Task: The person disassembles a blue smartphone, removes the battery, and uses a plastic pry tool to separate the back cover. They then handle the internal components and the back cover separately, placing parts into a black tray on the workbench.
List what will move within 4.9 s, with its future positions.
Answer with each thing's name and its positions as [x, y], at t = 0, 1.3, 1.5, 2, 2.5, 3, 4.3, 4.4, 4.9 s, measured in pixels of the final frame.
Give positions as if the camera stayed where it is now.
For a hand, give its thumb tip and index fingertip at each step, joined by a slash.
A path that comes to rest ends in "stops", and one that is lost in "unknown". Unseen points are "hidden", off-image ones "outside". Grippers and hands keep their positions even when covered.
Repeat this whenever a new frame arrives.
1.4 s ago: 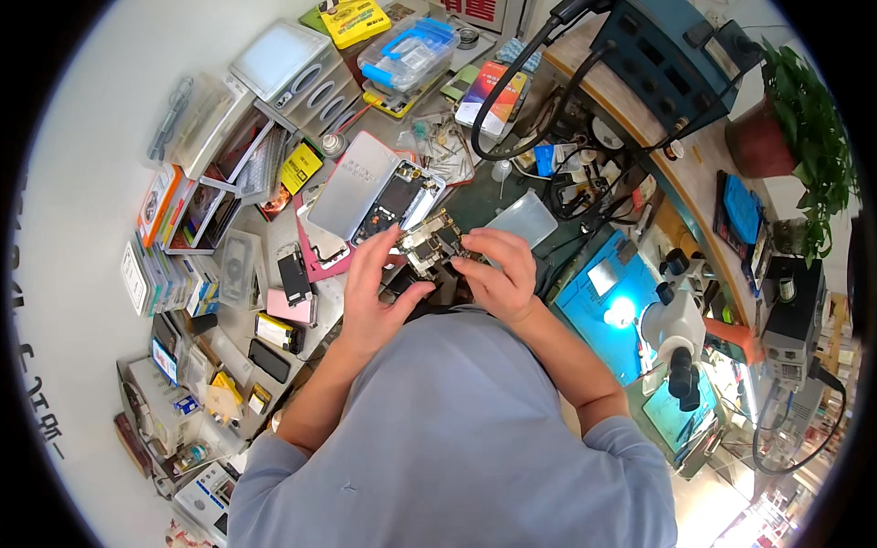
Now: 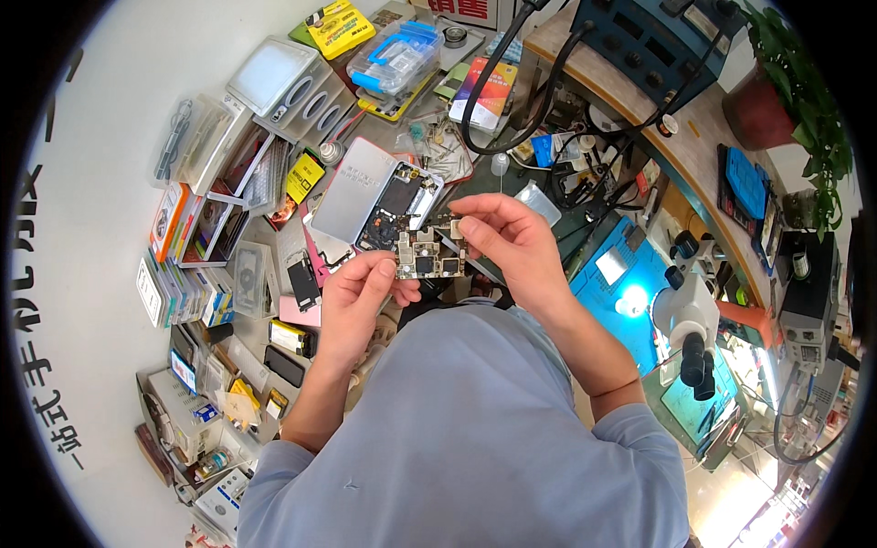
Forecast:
phone circuit board: [430, 252] [427, 248] [440, 256] [443, 279] [441, 277] [440, 281] [442, 269] stops
left hand: [384, 264]/[401, 259] [385, 260]/[400, 257] [411, 264]/[423, 265] [431, 288]/[436, 287] [437, 289]/[437, 283] [434, 290]/[437, 288] [421, 274]/[429, 273] [420, 275]/[428, 273] [420, 269]/[429, 266]
right hand: [467, 223]/[454, 208] [461, 222]/[447, 209] [459, 236]/[453, 227] [456, 282]/[454, 266] [459, 274]/[453, 268] [460, 277]/[458, 277] [463, 267]/[454, 263] stops

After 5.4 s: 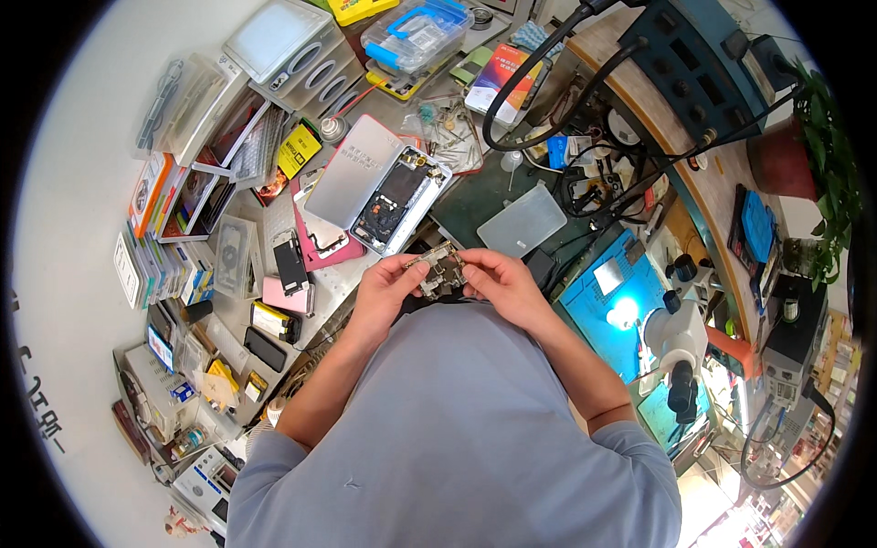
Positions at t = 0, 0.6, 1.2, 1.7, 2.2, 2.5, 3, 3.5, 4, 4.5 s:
phone circuit board: [440, 271] [442, 265] [434, 253] [430, 256] [424, 258] [426, 257] [428, 252] [431, 250] [439, 254] [440, 251]
left hand: [424, 266]/[428, 262] [415, 267]/[424, 258] [430, 280]/[434, 272] [423, 283]/[441, 278] [418, 289]/[437, 280] [415, 287]/[436, 278] [412, 283]/[436, 276] [415, 280]/[432, 266] [424, 285]/[439, 267] unknown
right hand: [466, 271]/[453, 260] [472, 263]/[461, 252] [463, 252]/[454, 231] [460, 243]/[456, 225] [452, 262]/[449, 226] [454, 259]/[450, 225] [460, 253]/[452, 218] [464, 250]/[456, 217] stops

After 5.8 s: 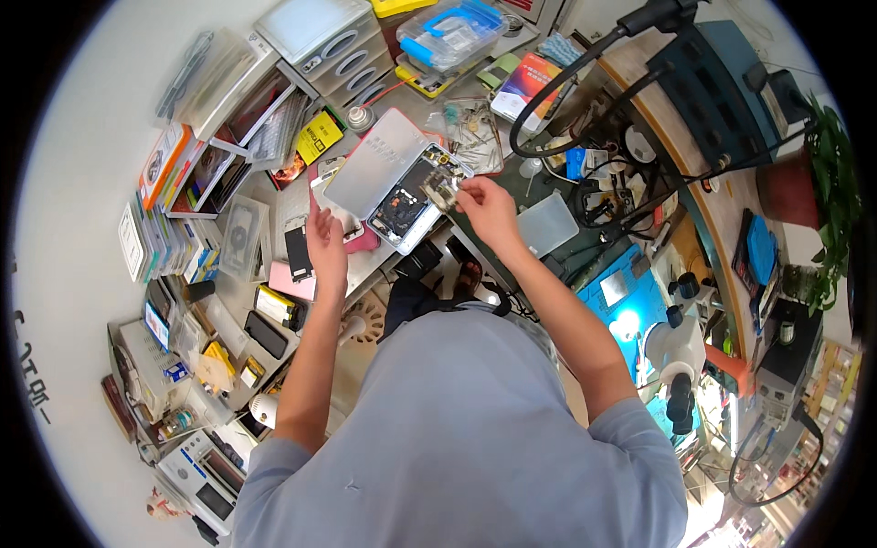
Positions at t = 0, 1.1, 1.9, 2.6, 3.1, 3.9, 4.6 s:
orange and white hinged box: [397, 181] [428, 194] [359, 168] [328, 42] [313, 27] stops
yellow box: [400, 4] [400, 4] [400, 4] [400, 4] outside [483, 39] [476, 28]
left hand: [337, 219]/[320, 205] [422, 254]/[398, 203] [358, 218]/[360, 209] [314, 223]/[317, 208] [315, 234]/[316, 222] [322, 224]/[323, 212] [292, 240]/[291, 231]
right hand: [461, 195]/[464, 188] [455, 195]/[461, 200] [400, 209]/[403, 198] [376, 34]/[373, 49] [437, 0]/[458, 13] [504, 58]/[509, 68] [383, 9]/outside

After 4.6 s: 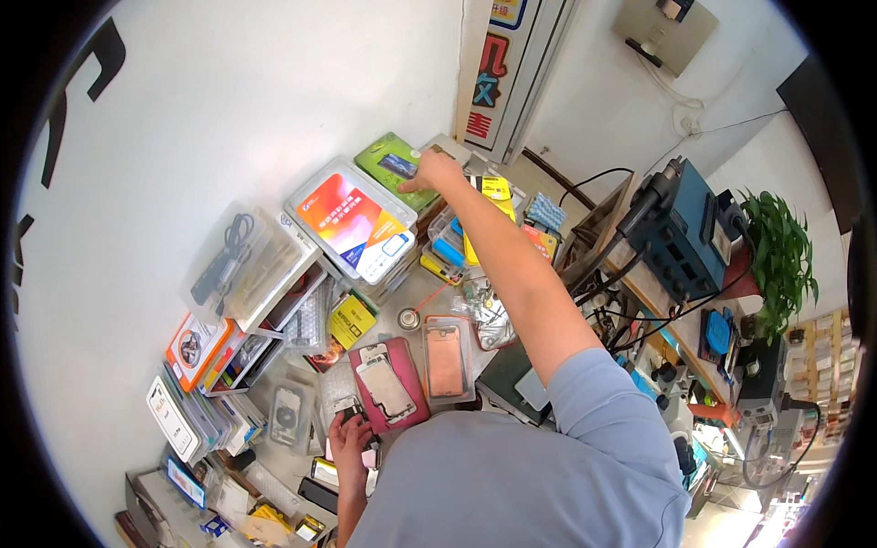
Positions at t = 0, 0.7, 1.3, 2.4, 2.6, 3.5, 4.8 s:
green box with black interior: [397, 169] [481, 261] [467, 370] [455, 384] [451, 389] [441, 386] [457, 399]
blue phone housing: hidden hidden hidden [454, 342] [454, 342] [468, 364] [433, 432]
phone screen assembly with battery: hidden hidden hidden [457, 377] [458, 377] [470, 367] [440, 426]
left hand: [351, 423]/[342, 411] [393, 400]/[385, 382] [471, 410]/[443, 365] [413, 414]/[407, 402] [411, 419]/[403, 405] [406, 421]/[387, 405] [401, 417]/[437, 398]
right hand: [400, 192]/[429, 165] [502, 265]/[498, 258] [478, 383]/[481, 366] [477, 393]/[481, 373] [473, 397]/[479, 373] [484, 373]/[482, 361] [455, 454]/[458, 414]

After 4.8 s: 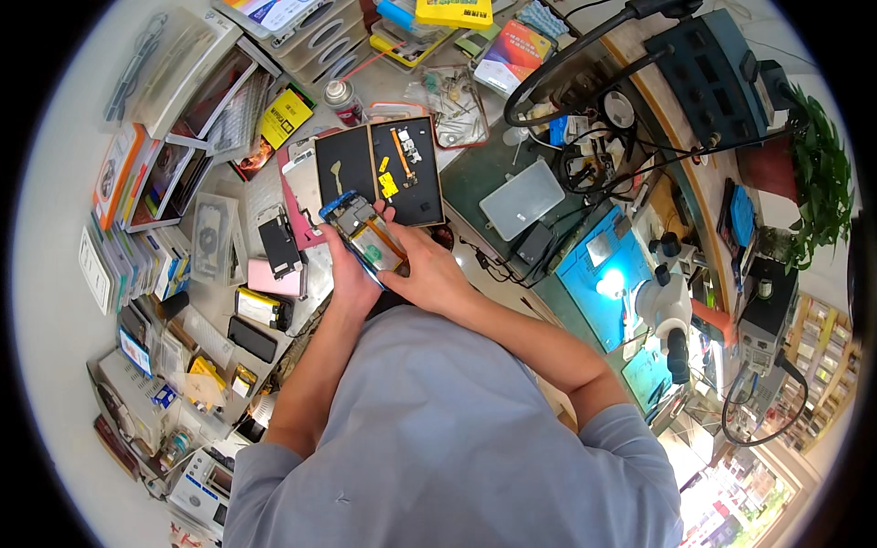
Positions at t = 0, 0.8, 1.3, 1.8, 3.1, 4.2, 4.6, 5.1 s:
blue phone housing: [355, 241] [369, 221] [364, 227] [373, 216] [397, 214] [361, 210] [359, 214] [346, 220]
phone screen assembly with battery: [371, 238] [443, 188] [448, 187] [448, 192] [438, 201] [423, 198] [447, 188] [476, 190]
left hand: [321, 223]/[371, 201] [315, 197]/[383, 179] [317, 196]/[375, 180] [356, 196]/[363, 177] [405, 214]/[383, 184] [328, 185]/[385, 181] [318, 194]/[379, 178] [305, 204]/[359, 184]
right hand: [385, 277]/[394, 222] [483, 192]/[433, 195] [489, 193]/[438, 194] [486, 196]/[436, 197] [464, 197]/[428, 204] [462, 200]/[412, 200] [486, 198]/[436, 194] [511, 201]/[465, 195]

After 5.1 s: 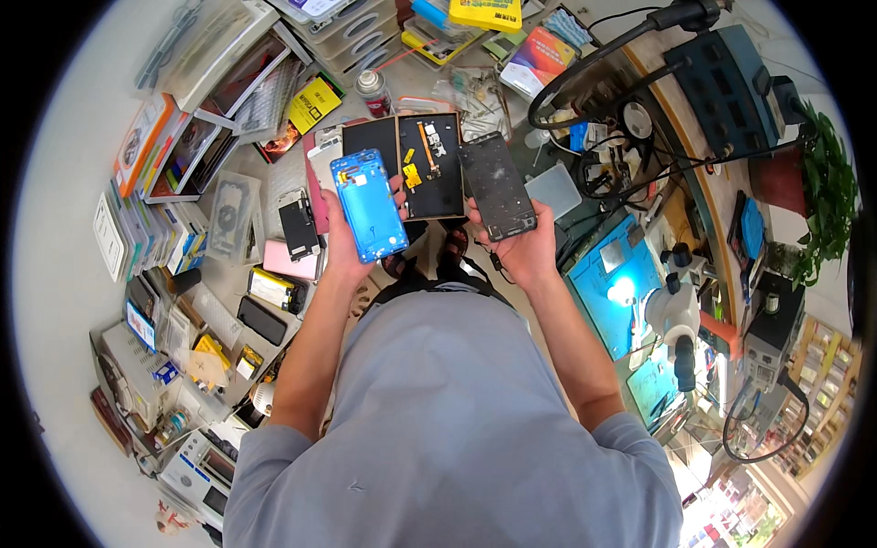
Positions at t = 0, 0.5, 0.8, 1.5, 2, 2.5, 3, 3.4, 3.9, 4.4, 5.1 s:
blue phone housing: [369, 205] [386, 229] [378, 226] [381, 233] [361, 257] [335, 244] [325, 243] [322, 240] [336, 242] [345, 260] [391, 266]
phone screen assembly with battery: [497, 186] [434, 225] [423, 225] [431, 226] [393, 246] [366, 254] [357, 246] [352, 241] [346, 231] [351, 249] [405, 247]
orange flex cable: [426, 147] [426, 147] [426, 147] [426, 147] [426, 147] [426, 147] [426, 147] [422, 146] [458, 147] [445, 152] [445, 152]
left hand: [329, 186]/[384, 173] [403, 224]/[408, 208] [409, 230]/[407, 212] [391, 228]/[396, 219] [355, 246]/[364, 234] [361, 258]/[369, 254] [349, 252]/[358, 245] [343, 246]/[352, 238] [338, 239]/[347, 233] [348, 257]/[355, 249] [393, 257]/[402, 256]
right hand: [530, 199]/[486, 190] [438, 255]/[462, 204] [435, 250]/[451, 210] [450, 238]/[441, 229] [415, 263]/[408, 250] [406, 253]/[401, 245] [436, 180]/[445, 166] [441, 179]/[448, 172] [472, 173]/[474, 167] [455, 175]/[457, 164] [429, 249]/[422, 233]

